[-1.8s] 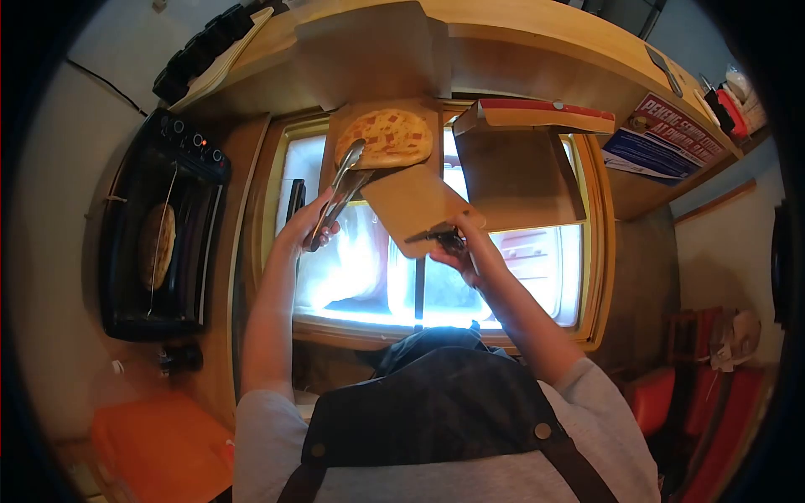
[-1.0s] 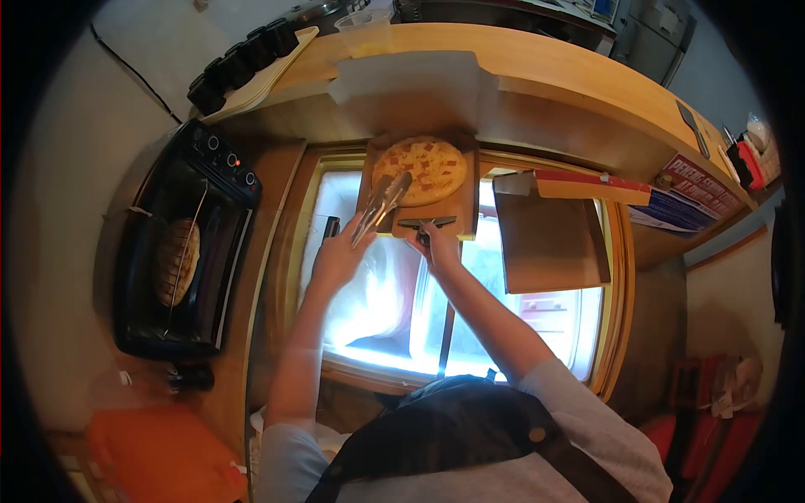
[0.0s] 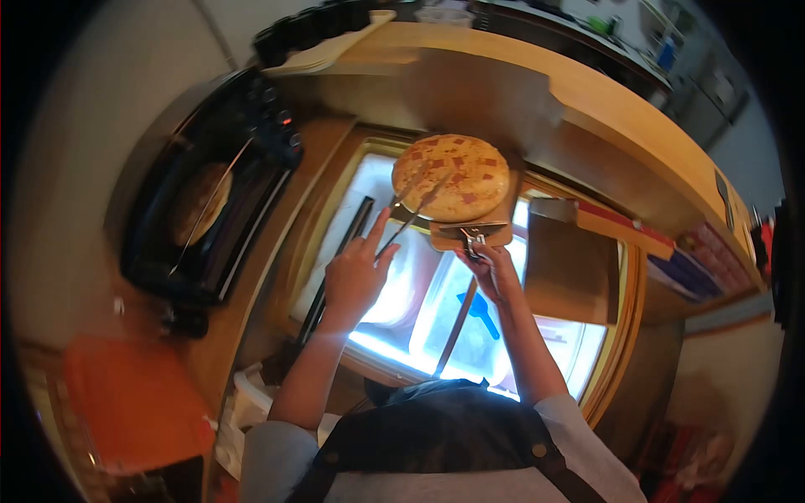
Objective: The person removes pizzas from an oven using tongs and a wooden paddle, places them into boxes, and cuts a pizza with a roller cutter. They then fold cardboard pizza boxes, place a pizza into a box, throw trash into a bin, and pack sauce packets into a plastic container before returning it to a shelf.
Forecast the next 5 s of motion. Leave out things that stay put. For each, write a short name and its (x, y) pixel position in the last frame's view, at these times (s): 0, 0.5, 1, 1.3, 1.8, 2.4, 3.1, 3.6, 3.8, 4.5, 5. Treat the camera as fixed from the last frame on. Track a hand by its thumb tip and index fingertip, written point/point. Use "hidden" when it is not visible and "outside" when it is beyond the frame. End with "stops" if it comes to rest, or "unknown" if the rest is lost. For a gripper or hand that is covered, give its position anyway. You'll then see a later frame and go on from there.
metal tongs: (405, 209) (266, 274) (168, 269) (178, 254) (180, 214) (414, 203) (626, 94) (624, 116) (613, 118) stops
cardboard paddle with clip handle: (470, 226) (313, 266) (212, 227) (214, 226) (218, 228) (483, 207) (641, 119) (629, 128) stops
unwrapped ham pizza: (450, 177) (240, 233) (165, 231) (173, 222) (176, 201) (183, 207) stops
glass oven door: (299, 251) (299, 251) (299, 251) (299, 251) (299, 251) (299, 251) (299, 251) (299, 251) (299, 251) (295, 255) (241, 224)
elastic cord with hook: (179, 141) (179, 141) (179, 141) (179, 141) (179, 141) (179, 141) (179, 141) (179, 141) (179, 141) (180, 141) (163, 112)
left hand: (397, 250)/(386, 210) (253, 344)/(225, 307) (160, 323)/(147, 294) (161, 290)/(164, 263) (165, 245)/(167, 221) (413, 236)/(395, 211) (637, 112)/(618, 91) (636, 153)/(623, 114) (483, 273)/(477, 256) (283, 349)/(299, 333) (187, 320)/(192, 306)
right hand: (476, 244)/(470, 235) (323, 288)/(314, 277) (200, 237)/(197, 225) (204, 235)/(202, 228) (222, 241)/(223, 231) (496, 231)/(490, 228) (658, 133)/(662, 132) (680, 172)/(684, 153) (716, 212)/(705, 199) (196, 170)/(205, 155) (173, 99)/(187, 94)

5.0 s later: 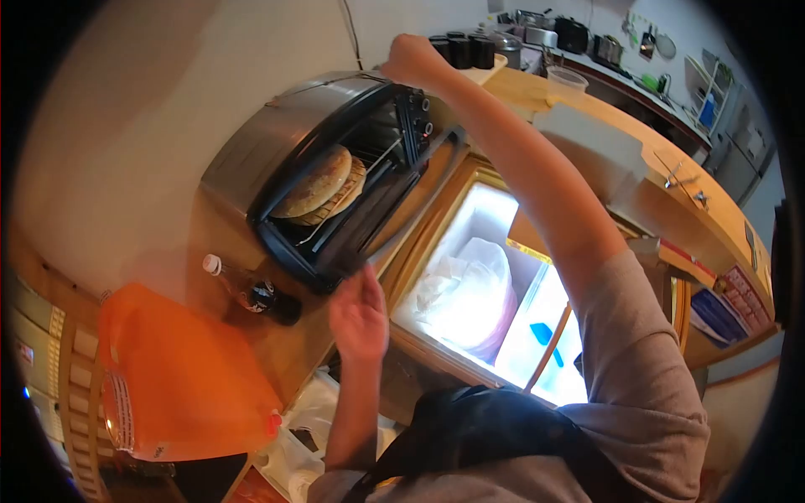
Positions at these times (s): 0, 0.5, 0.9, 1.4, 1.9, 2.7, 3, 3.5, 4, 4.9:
pizza box with yellow and purple sides: (585, 189) (585, 189) (585, 189) (585, 189) (585, 189) (583, 204) (597, 217) (655, 267) (578, 292) (599, 231)
pizza box with red-edged lid: (667, 267) (667, 267) (667, 267) (667, 267) (667, 267) (639, 281) (638, 268) (639, 298) (639, 346) (657, 270)
glass oven door: (392, 214) (349, 204) (352, 202) (350, 199) (361, 191) stops
elastic cord with hook: (367, 75) (352, 112) (356, 115) stops
left hand: (342, 291)/(354, 276) (279, 227)/(294, 220) (279, 227)/(292, 220) (286, 223)/(299, 217) (371, 192)/(374, 186) (583, 276)/(586, 270) (601, 305)/(607, 298) (681, 310)/(686, 298) (631, 295)/(628, 286) (637, 264)/(629, 261)
right hand: (385, 68)/(397, 71) (383, 148)/(386, 152) (382, 147)/(384, 153) (378, 148)/(385, 152) (400, 151)/(391, 158) (662, 329)/(659, 331) (677, 318)/(675, 318) (696, 324)/(691, 320) (689, 323)/(688, 322) (690, 291)/(691, 290)

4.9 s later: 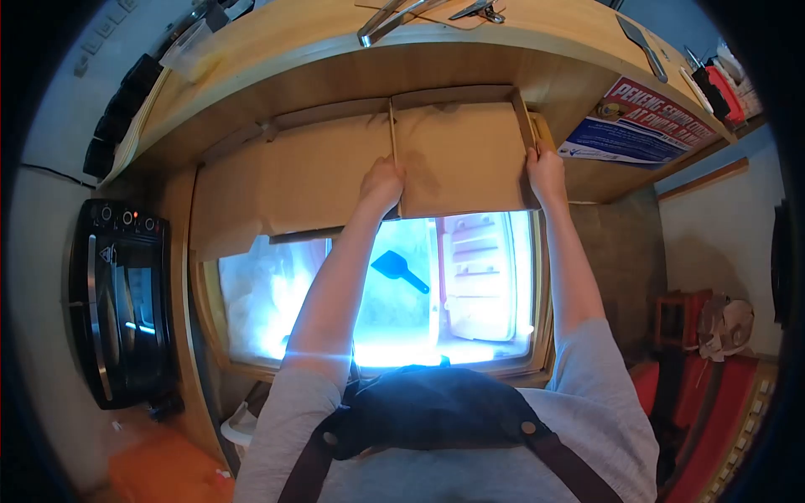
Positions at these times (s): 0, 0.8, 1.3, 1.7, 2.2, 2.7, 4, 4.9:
pizza box with red-edged lid: (447, 153) (465, 163) stops
left hand: (402, 167)/(393, 166) (459, 318)/(466, 293) outside outside outside outside outside outside
right hand: (534, 152)/(539, 147) (521, 452)/(523, 449) outside outside (619, 502)/(620, 502) outside outside outside

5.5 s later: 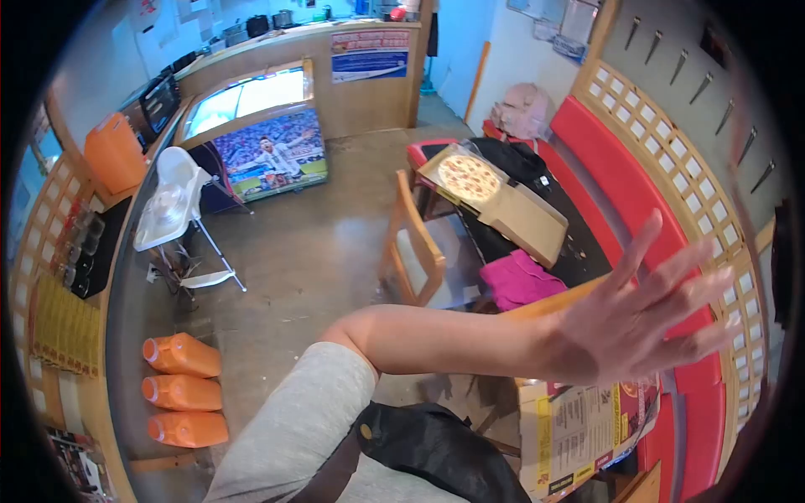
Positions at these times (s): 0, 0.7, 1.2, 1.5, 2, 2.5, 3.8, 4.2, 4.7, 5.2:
flat cardboard pizza box blank: (748, 189) (267, 201) (261, 146) (242, 126) (241, 103) (242, 95) (247, 90) (249, 93) (248, 93) (253, 86)
left hand: (677, 334)/(712, 316) (170, 244)/(179, 233) (201, 164)/(189, 150) (185, 110)/(173, 108) (200, 80)/(199, 73) (217, 67)/(219, 62) (224, 68)/(225, 70) (232, 73)/(234, 69) (241, 68)/(241, 67) (237, 61)/(238, 60)

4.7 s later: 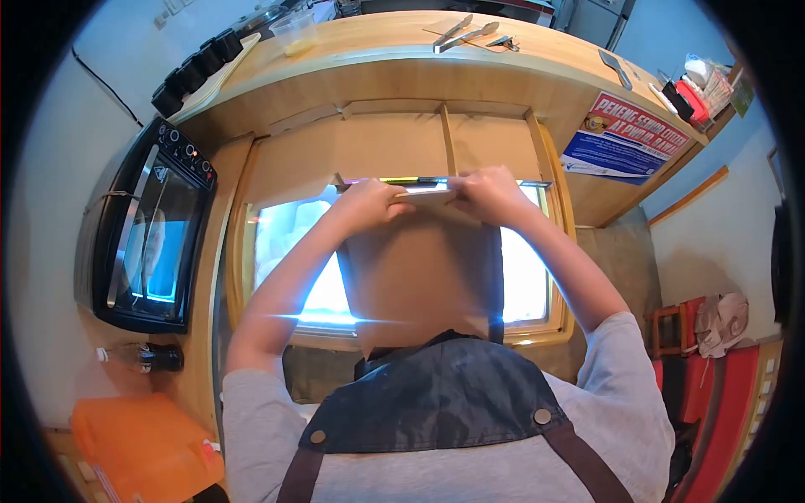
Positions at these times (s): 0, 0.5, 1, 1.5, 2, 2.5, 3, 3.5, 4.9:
flat cardboard pizza box blank: (421, 270) (455, 292) (439, 257) (395, 254) (429, 287) (421, 298) (458, 261) (461, 286) (500, 286)
left hand: (411, 215)/(408, 199) (414, 236)/(411, 211) (409, 205)/(408, 188) (506, 229)/(506, 232) (521, 275)/(526, 271) (515, 285)/(511, 273) (491, 299)/(498, 282) (466, 346)/(479, 335) (560, 273)/(554, 267)
right hand: (455, 202)/(457, 196) (459, 213)/(463, 204) (458, 163)/(452, 140) (500, 236)/(506, 222) (523, 262)/(527, 264) (513, 269)/(525, 281) (550, 213)/(559, 223) (553, 269)/(563, 272) (571, 273)/(567, 265)

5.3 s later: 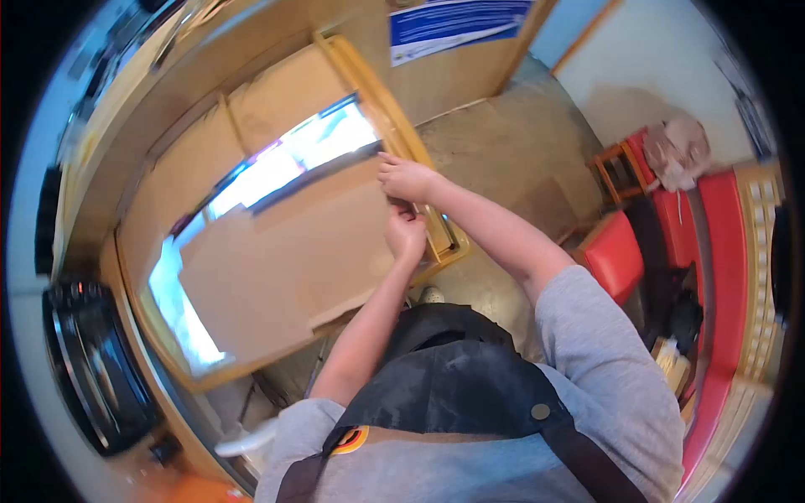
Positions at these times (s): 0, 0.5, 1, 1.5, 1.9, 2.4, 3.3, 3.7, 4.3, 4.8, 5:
flat cardboard pizza box blank: (296, 258) (344, 277) stops
plastic-wrapped ham pizza: hidden (656, 378) (656, 378) (651, 371) (658, 381) (665, 392) (629, 448) (542, 478) (411, 416) (336, 257) (343, 226)
left hand: (418, 211)/(408, 208) (443, 261)/(433, 235) (604, 455)/(610, 453) (657, 363)/(656, 353) (666, 375)/(668, 366) (664, 414)/(668, 409) (622, 450)/(625, 438) (525, 481)/(532, 463) (382, 425)/(391, 402) (298, 260)/(318, 248) (306, 214)/(328, 210)
right hand: (398, 194)/(396, 191) (518, 385)/(523, 372) (538, 469)/(539, 466) (617, 480)/(618, 476) (653, 434)/(658, 430) (667, 397)/(665, 390) (659, 444)/(654, 441) (575, 484)/(580, 476) (407, 407)/(409, 399) (336, 185)/(341, 192) (372, 177)/(374, 183)

